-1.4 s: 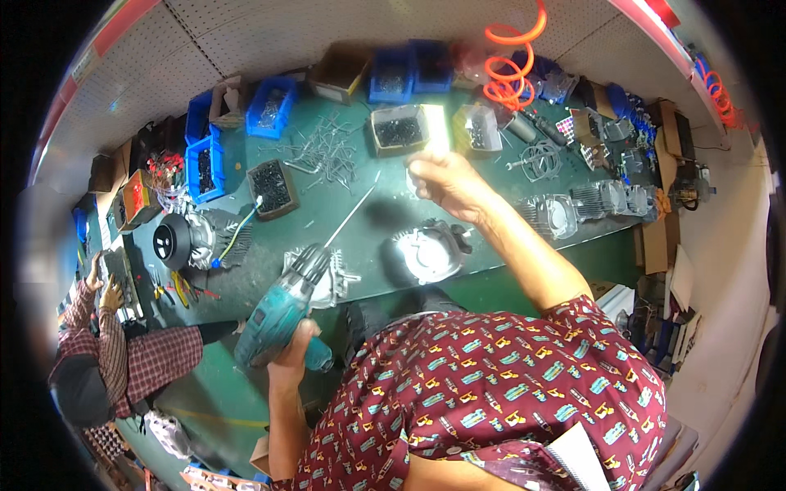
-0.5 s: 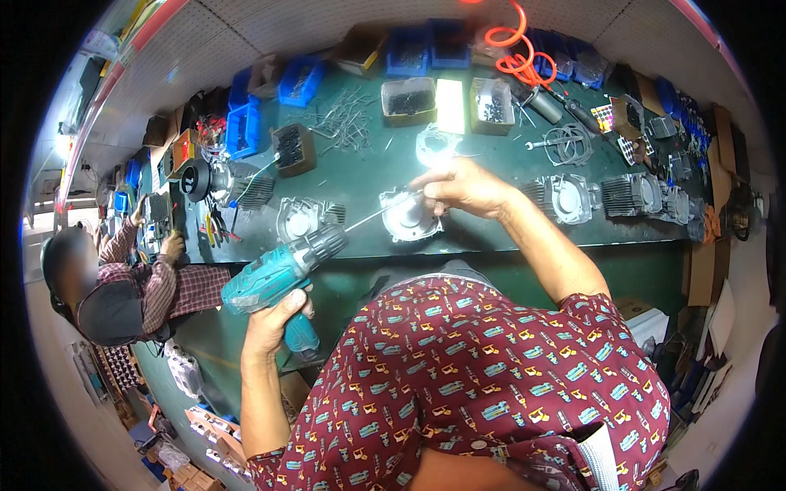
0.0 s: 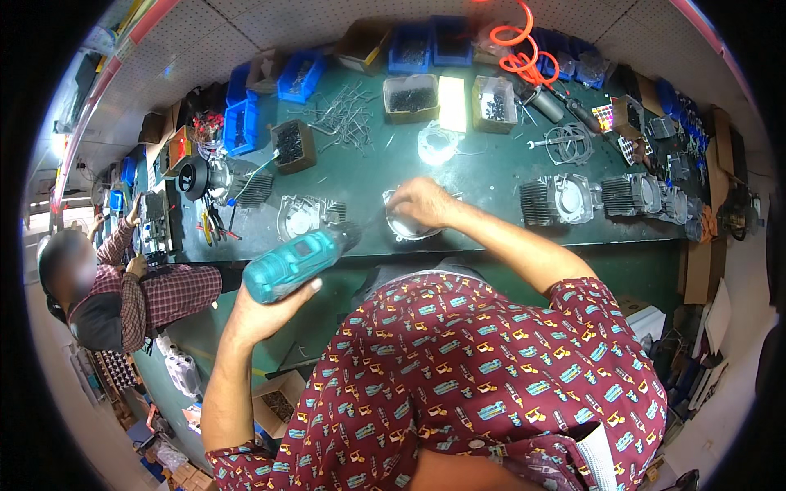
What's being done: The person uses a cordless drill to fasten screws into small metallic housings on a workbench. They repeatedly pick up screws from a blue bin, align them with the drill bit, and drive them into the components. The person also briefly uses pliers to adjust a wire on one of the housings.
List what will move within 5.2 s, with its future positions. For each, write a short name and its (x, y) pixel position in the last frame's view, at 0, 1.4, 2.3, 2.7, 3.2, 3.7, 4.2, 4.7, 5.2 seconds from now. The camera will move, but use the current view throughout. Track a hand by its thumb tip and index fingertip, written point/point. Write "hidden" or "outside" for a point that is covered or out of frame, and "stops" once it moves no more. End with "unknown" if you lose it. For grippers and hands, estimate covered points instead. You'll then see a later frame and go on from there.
teal cordless drill: (295, 263) (330, 231) (302, 250) (305, 260) (300, 264) (296, 264) (291, 267) (281, 267) (316, 272)
left hand: (316, 287)/(309, 263) (337, 260)/(329, 242) (315, 279)/(309, 256) (322, 284)/(311, 255) (327, 288)/(319, 264) (325, 284)/(318, 271) (320, 287)/(312, 273) (308, 289)/(307, 279) (337, 293)/(333, 277)
right hand: (398, 211)/(390, 205) (417, 196)/(413, 185) (416, 194)/(412, 179) (394, 220)/(390, 209) (429, 181)/(416, 172) (431, 189)/(419, 182) (435, 186)/(421, 179) (434, 205)/(420, 200) (425, 218)/(410, 212)

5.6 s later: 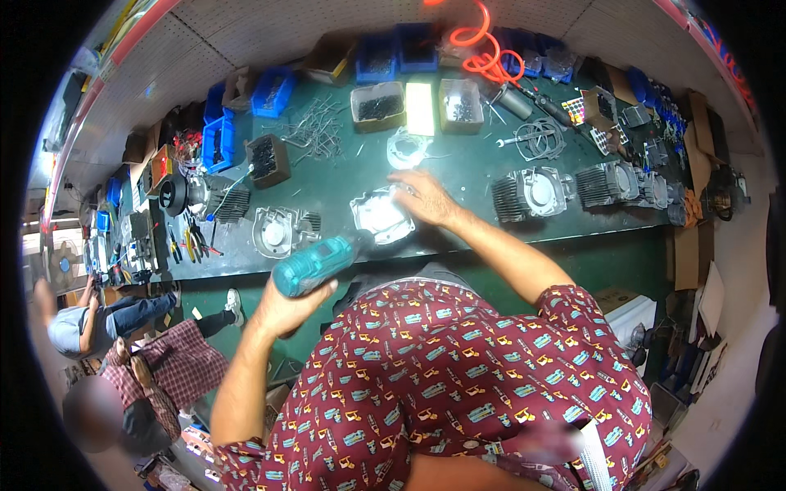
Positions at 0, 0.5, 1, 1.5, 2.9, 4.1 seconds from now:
teal cordless drill: (314, 265) (385, 215) (380, 218) (289, 260) (279, 241) (318, 229)
left hand: (335, 286)/(330, 263) (363, 242)/(358, 224) (361, 246)/(356, 227) (311, 283)/(303, 261) (294, 272)/(290, 247) (301, 257)/(299, 240)
right hand: (397, 193)/(392, 179) (394, 186)/(388, 181) (393, 186)/(387, 182) (390, 186)/(385, 183) (393, 189)/(388, 184) (379, 226)/(371, 213)

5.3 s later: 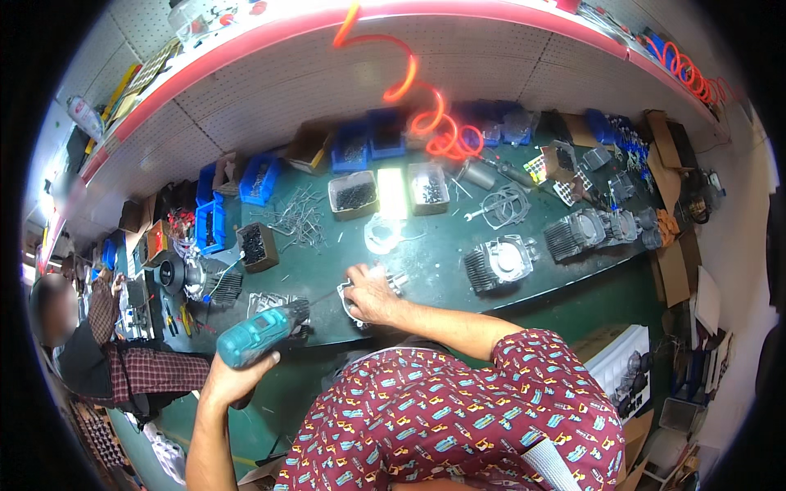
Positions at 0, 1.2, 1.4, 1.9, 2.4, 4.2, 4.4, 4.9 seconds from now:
teal cordless drill: (257, 335) (265, 389) (261, 391) (248, 373) (234, 370) (169, 367) stops
left hand: (277, 362)/(272, 339) (286, 392)/(278, 388) (280, 394)/(274, 393) (265, 377)/(260, 376) (250, 372)/(246, 371) (177, 376)/(186, 365) stops
right hand: (357, 307)/(353, 300) (341, 246)/(338, 242) (335, 245)/(335, 244) (331, 246)/(334, 242) (335, 237)/(337, 238) (198, 219)/(199, 217) (220, 230)/(219, 229) (234, 233)/(236, 234)

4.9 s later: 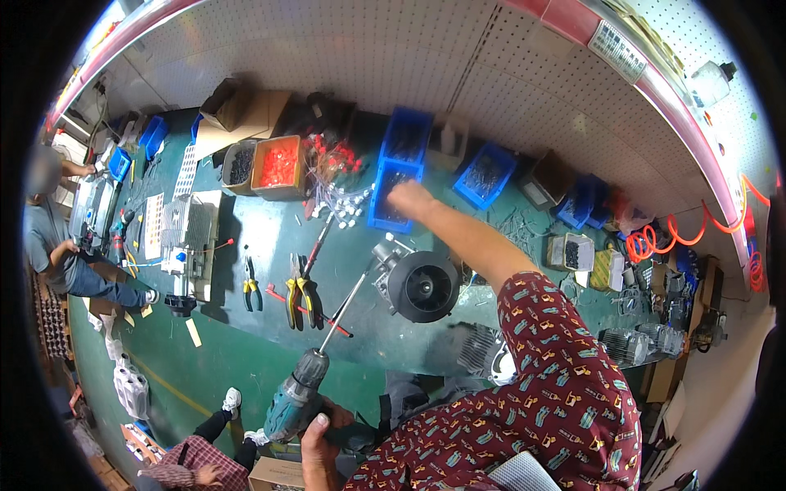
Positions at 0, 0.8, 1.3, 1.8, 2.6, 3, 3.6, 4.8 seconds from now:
teal cordless drill: (297, 399) (302, 399) (331, 382) (467, 391) (528, 390) (535, 385) (549, 382) (541, 389)
small black screw: hidden hidden hidden (605, 306) (640, 333) (640, 336) (647, 340) (655, 359)
left hand: (323, 419)/(330, 405) (330, 418)/(336, 402) (358, 406)/(363, 386) (483, 415)/(480, 395) (537, 411)/(529, 395) (543, 407)/(534, 395) (556, 402)/(548, 392) (545, 412)/(545, 400)
right hand: (401, 205)/(400, 207) (395, 204)/(394, 205) (507, 207)/(502, 209) (614, 309)/(607, 299) (644, 337)/(640, 329) (645, 339)/(641, 332) (653, 341)/(649, 334) (653, 364)/(651, 355)

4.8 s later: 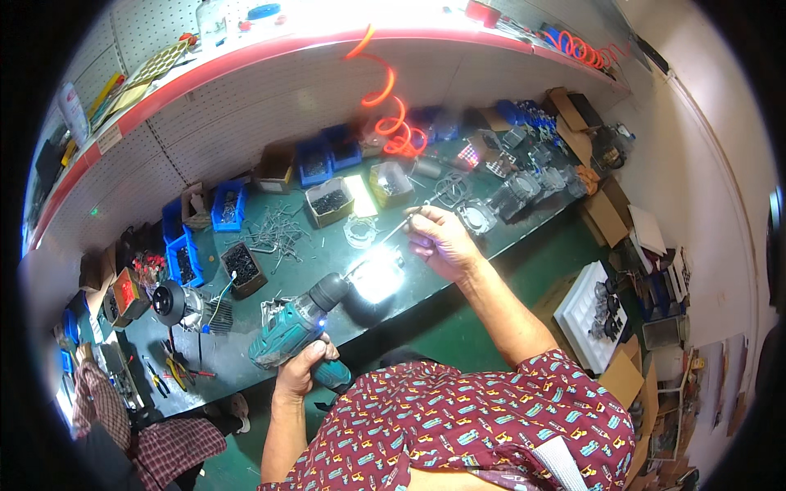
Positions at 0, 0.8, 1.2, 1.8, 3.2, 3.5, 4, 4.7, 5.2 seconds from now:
teal cordless drill: (293, 328) (332, 335) (318, 361) (308, 358) (311, 359) (310, 361) (314, 363) (317, 363) (307, 374)
small black screw: (415, 212) (382, 199) (372, 228) (374, 239) (384, 244) (388, 247) (391, 249) (393, 248) (383, 252)
left hand: (320, 347)/(325, 336) (362, 334)/(358, 326) (350, 359)/(344, 352) (341, 360)/(334, 355) (343, 365)/(336, 358) (341, 368)/(334, 363) (347, 368)/(340, 366) (348, 370)/(340, 364) (339, 378)/(330, 373)
right hand: (417, 219)/(407, 213) (409, 231)/(400, 230) (390, 218)/(380, 224) (387, 227)/(376, 227) (395, 236)/(384, 233) (399, 238)/(388, 236) (402, 241)/(392, 241) (399, 239)/(401, 249) (390, 250)/(383, 255)

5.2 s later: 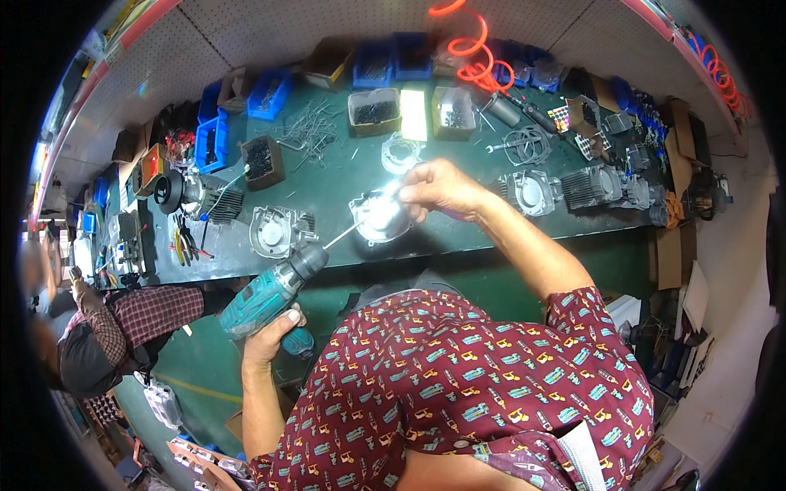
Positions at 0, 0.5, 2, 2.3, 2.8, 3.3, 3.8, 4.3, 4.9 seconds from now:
teal cordless drill: (267, 298) (266, 296) (297, 240) (303, 235) (293, 242) (293, 242) (293, 242) (293, 234) (301, 243)
left hand: (294, 315)/(293, 303) (293, 314)/(294, 301) (310, 272)/(301, 255) (313, 264)/(306, 245) (309, 271)/(304, 253) (311, 273)/(306, 252) (311, 275)/(308, 248) (311, 265)/(303, 237) (306, 275)/(298, 257)
right hand: (403, 195)/(397, 195) (399, 193)/(387, 186) (392, 203)/(389, 181) (389, 206)/(384, 188) stops

